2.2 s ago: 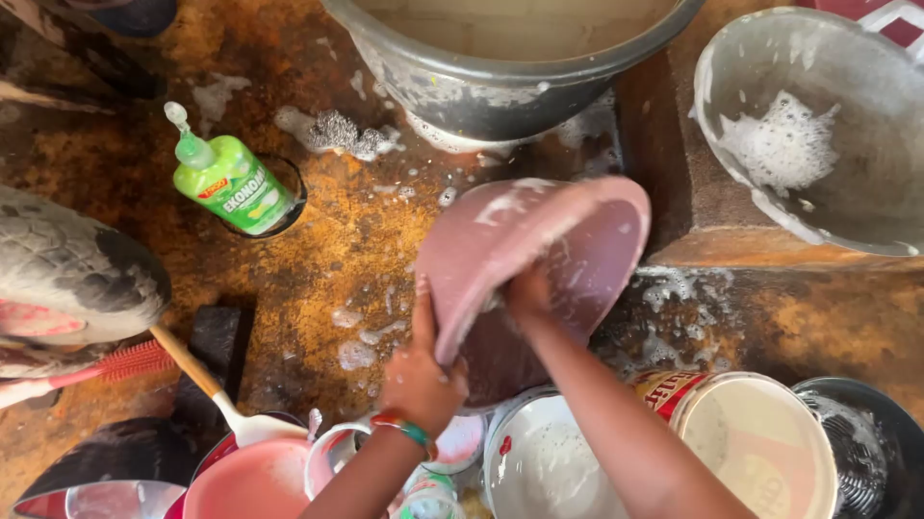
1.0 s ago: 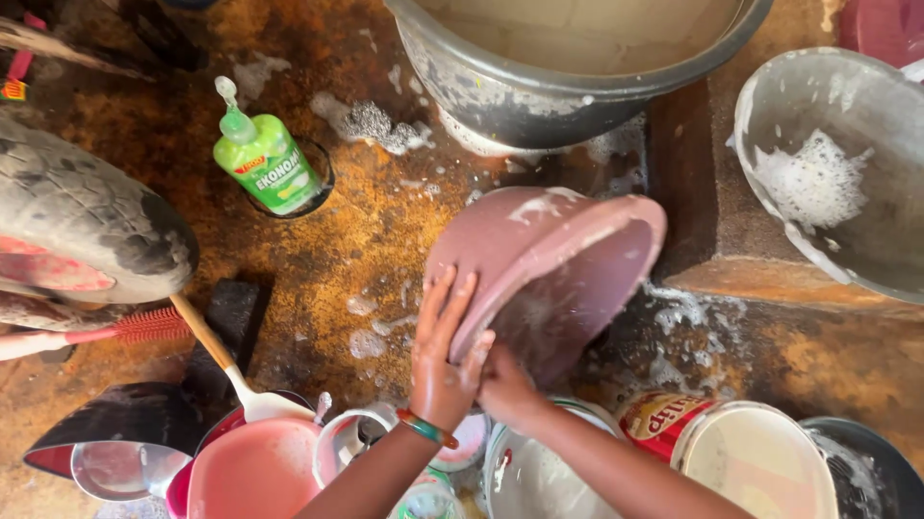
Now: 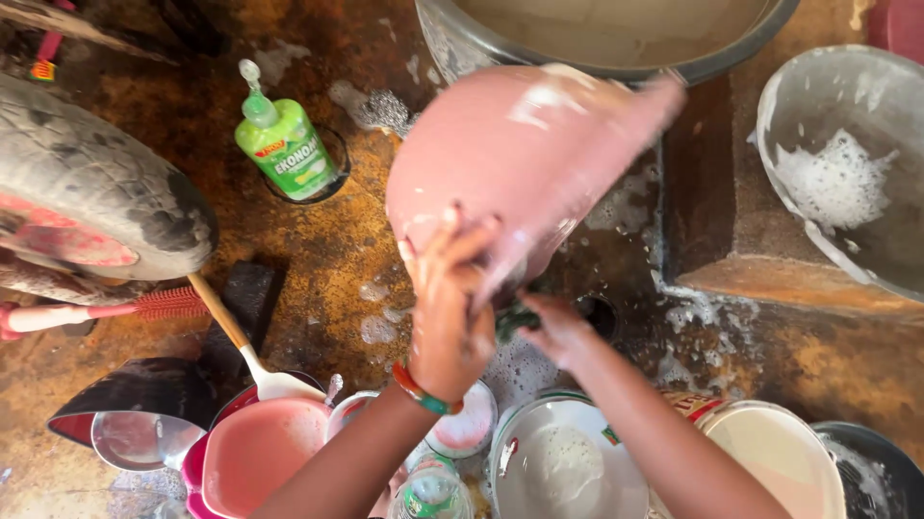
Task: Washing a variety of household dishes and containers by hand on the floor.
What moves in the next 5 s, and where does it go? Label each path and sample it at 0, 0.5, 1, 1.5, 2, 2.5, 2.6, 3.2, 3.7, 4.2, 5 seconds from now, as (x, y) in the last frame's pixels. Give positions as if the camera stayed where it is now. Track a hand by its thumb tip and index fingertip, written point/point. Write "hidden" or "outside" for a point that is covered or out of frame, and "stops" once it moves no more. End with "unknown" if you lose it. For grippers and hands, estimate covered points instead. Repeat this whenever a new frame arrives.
pink plastic basin: (520, 173) (543, 242) (382, 260) (392, 256) (366, 289) stops
grey metal wok: (863, 170) (863, 170) (863, 170) (847, 187) (859, 237) (706, 315) (691, 305) (580, 249) (544, 246) (558, 273) (682, 263)
dark green scouring pad: (514, 317) (636, 363) (718, 470) (718, 470) (718, 470) (718, 470) (718, 470) (677, 434) (659, 428) (682, 451) (603, 188)
left hand: (473, 290)/(482, 284) (467, 320)/(478, 312) (304, 311)/(274, 298) (340, 309)/(301, 282) (475, 244)/(475, 225) (494, 277)/(497, 248) (493, 274)/(491, 266) (423, 250)/(425, 237) (407, 260)/(407, 238) (426, 277)/(427, 266) (520, 303)/(507, 244)
right hand: (526, 288)/(522, 290) (666, 356)/(661, 336) (817, 401)/(828, 379) (783, 259)/(786, 260) (873, 328)/(890, 311) (831, 268)/(819, 245) (814, 245)/(841, 211) (630, 409)/(652, 390) (644, 433)/(667, 410) (613, 413)/(604, 402) (536, 210)/(560, 152)

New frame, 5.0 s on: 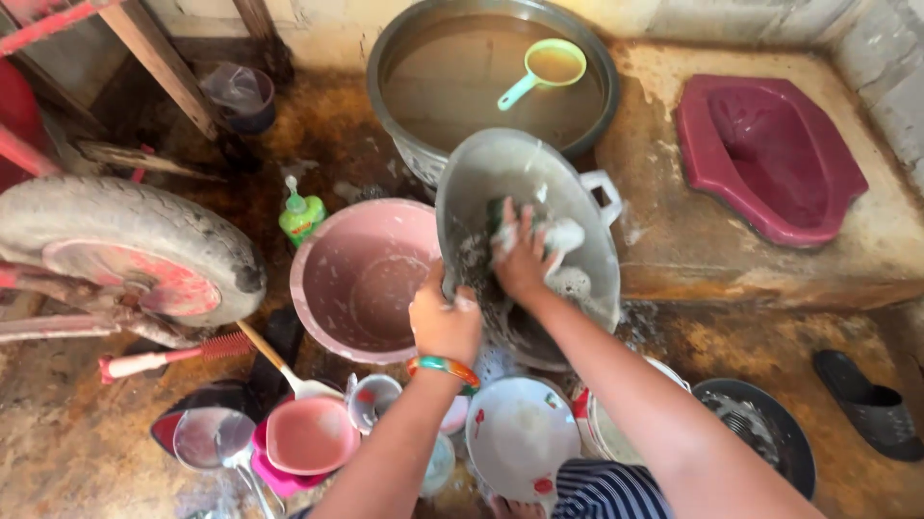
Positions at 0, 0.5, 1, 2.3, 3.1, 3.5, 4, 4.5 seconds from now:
grey metal wok: (527, 248) (526, 259) (538, 282) (523, 273) (529, 260) (510, 229) (451, 216) (498, 239)
dark green scouring pad: (508, 223) (563, 239) (618, 256) (509, 291) (474, 185) hidden hidden hidden
left hand: (460, 287)/(451, 257) (481, 295)/(478, 255) (468, 295)/(473, 252) (462, 300)/(450, 262) (478, 293)/(452, 244) (458, 278)/(440, 214) (381, 263)/(369, 210) (428, 279)/(427, 220)
right hand: (483, 246)/(493, 209) (482, 277)/(484, 259) (630, 275)/(632, 247) (506, 319)/(517, 298) (494, 201)/(506, 172) (547, 185)/(571, 161) (512, 269)/(500, 238) (534, 246)/(529, 212)

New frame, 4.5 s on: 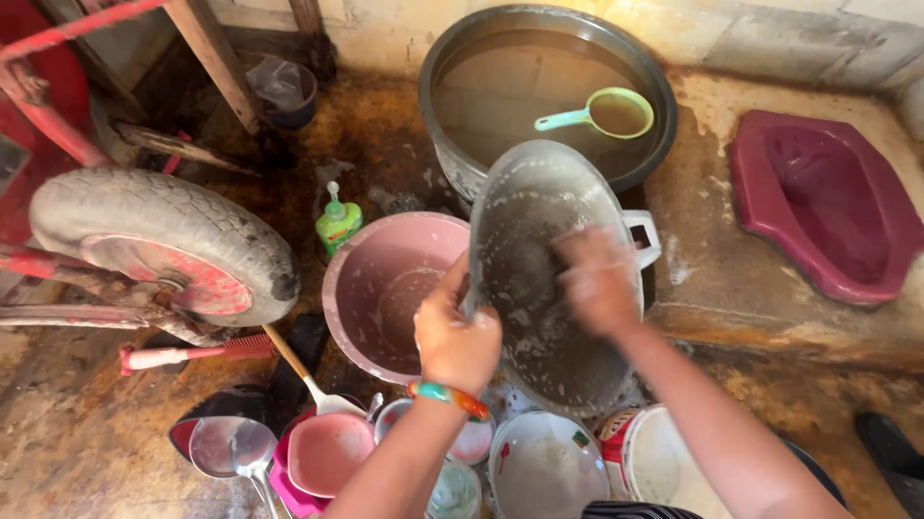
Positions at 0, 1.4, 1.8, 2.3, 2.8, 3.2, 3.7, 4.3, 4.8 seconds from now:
grey metal wok: (554, 277) (493, 246) (474, 257) (435, 265) (444, 289) (436, 311) (423, 309) (414, 322) (417, 318)
dark green scouring pad: hidden hidden (681, 388) (675, 472) (675, 472) (675, 472) (675, 472) (675, 472) hidden
white and red plastic bucket: (664, 461) (664, 461) (664, 461) (673, 454) (687, 406) (640, 297) (413, 105) (353, 135) (357, 167)
left hand: (478, 312)/(480, 250) (431, 286)/(422, 228) (395, 273)/(389, 229) (387, 274)/(366, 229) (377, 275)/(369, 238) (345, 308)/(339, 298) (354, 327)/(342, 314) (365, 303)/(355, 297) (363, 302)/(356, 296)
right hand: (572, 275)/(570, 240) (538, 321)/(516, 282) (681, 358)/(676, 335) (722, 489)/(741, 474) (732, 439)/(745, 433) (719, 343)/(718, 334) (497, 155)/(509, 138) (387, 166)/(409, 156) (381, 198)/(402, 188)

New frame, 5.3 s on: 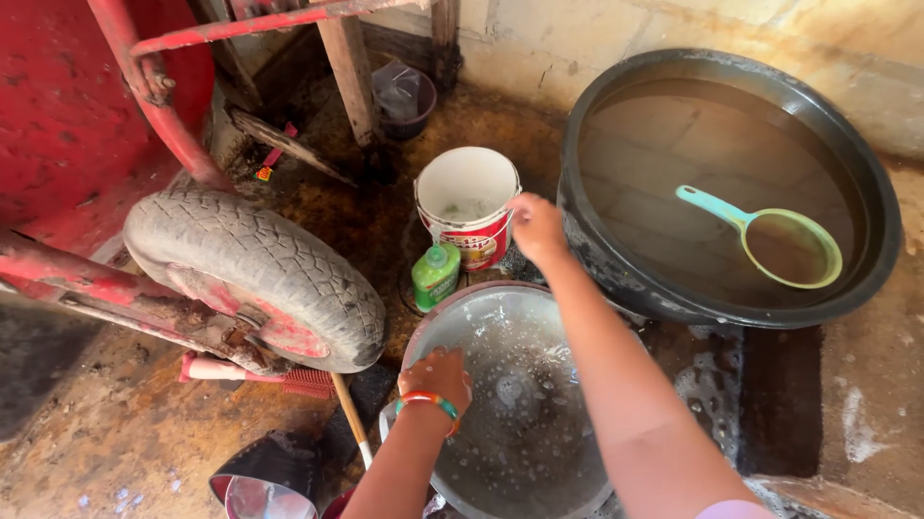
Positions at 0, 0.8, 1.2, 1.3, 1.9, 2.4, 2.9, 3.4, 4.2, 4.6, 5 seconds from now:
grey metal wok: (514, 404) (527, 388) (522, 389) (522, 391) (521, 395) (528, 404) (525, 405) (549, 367) (537, 303) (522, 323) (534, 365)
light green water dipper: (790, 248) (790, 248) (790, 248) (790, 248) (790, 248) (754, 253) (697, 248) (722, 215) (670, 103) (707, 136) (863, 197)
left hand: (463, 374)/(453, 362) (456, 373)/(451, 351) (449, 370)/(448, 349) (452, 370)/(449, 352) (457, 378)/(454, 359) (426, 394)/(410, 363) (409, 412)/(391, 401) (471, 319)/(455, 308) (540, 220)/(547, 201) (555, 250)/(577, 239) (542, 332)/(571, 312)
right hand: (521, 211)/(515, 199) (507, 275)/(521, 278) (522, 285)/(533, 283) (526, 273)/(530, 272) (539, 237)/(538, 222) (690, 247)/(708, 253) (720, 242)/(739, 250) (732, 251)/(739, 270) (649, 174)/(649, 164) (721, 209)/(781, 178) (811, 256)/(826, 235)

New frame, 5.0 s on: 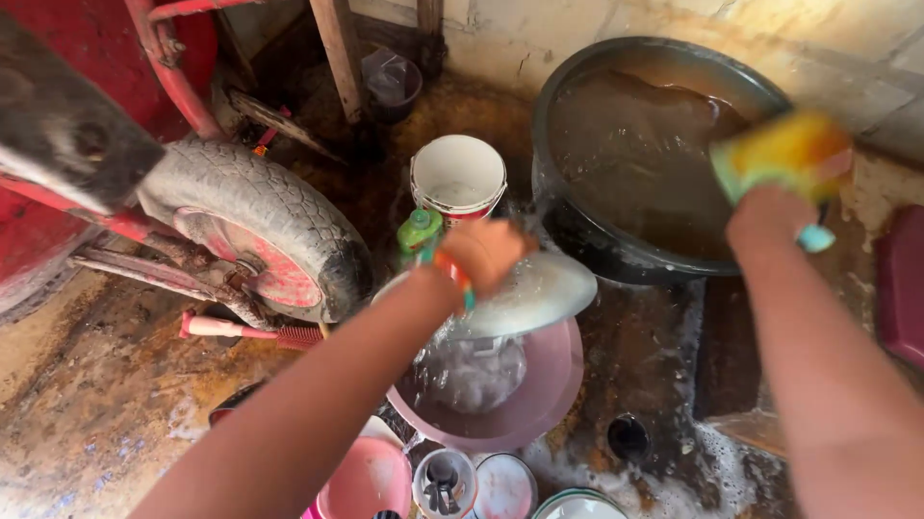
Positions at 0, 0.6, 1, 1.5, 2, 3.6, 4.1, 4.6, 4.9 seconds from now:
pink plastic basin: (484, 363) (484, 363) (484, 363) (484, 363) (484, 363) (479, 337) (499, 315) (491, 263) (503, 276)
grey metal wok: (491, 296) (480, 322) (478, 297) (456, 334) (447, 301) hidden hidden (900, 367) (900, 367)
light green water dipper: (780, 161) (629, 166) (554, 122) (546, 271) (610, 131) hidden hidden outside (774, 185)
left hand: (498, 266)/(525, 251) (514, 386)/(564, 326) (474, 259)/(498, 233) (380, 266)/(374, 253) (415, 204)/(406, 212) (408, 339)/(379, 324) (500, 288)/(499, 272) (521, 288)/(528, 284) (526, 327)/(559, 285)
right hand: (742, 219)/(755, 200) (610, 212)/(619, 222) (569, 190)/(575, 201) (587, 322)/(597, 299) (611, 229)/(638, 197) unknown

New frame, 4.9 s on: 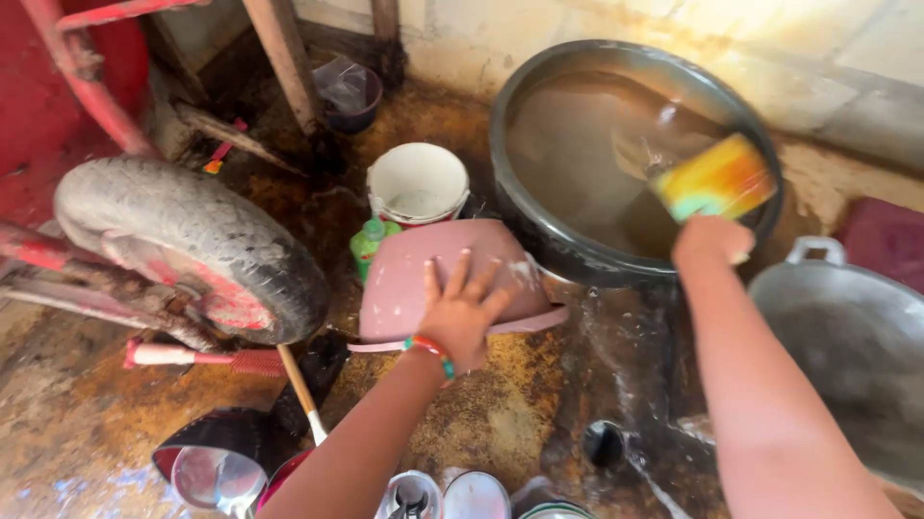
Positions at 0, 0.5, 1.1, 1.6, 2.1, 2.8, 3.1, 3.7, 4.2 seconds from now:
pink plastic basin: (455, 284) (460, 300) (452, 297) (488, 352) (479, 310) (454, 251) (459, 295) (419, 320) (358, 316)
light green water dipper: (715, 182) (608, 173) (561, 220) (537, 162) (550, 235) (641, 179) (653, 156) (495, 179) (554, 190)
left hand: (477, 337)/(508, 292) (496, 381)/(536, 340) (462, 329)/(519, 291) (426, 298)/(423, 285) (428, 287)/(423, 237) (436, 293)/(479, 262) (418, 270)/(419, 223) (388, 268)/(394, 233) (359, 335)/(379, 249)
right hand: (693, 240)/(700, 233) (609, 226)/(604, 247) (595, 279)/(623, 289) (576, 220)/(602, 238) (587, 301)/(626, 288) (651, 203)/(653, 225) (625, 215)/(623, 230) (517, 243)/(523, 259) (574, 245)/(586, 263)

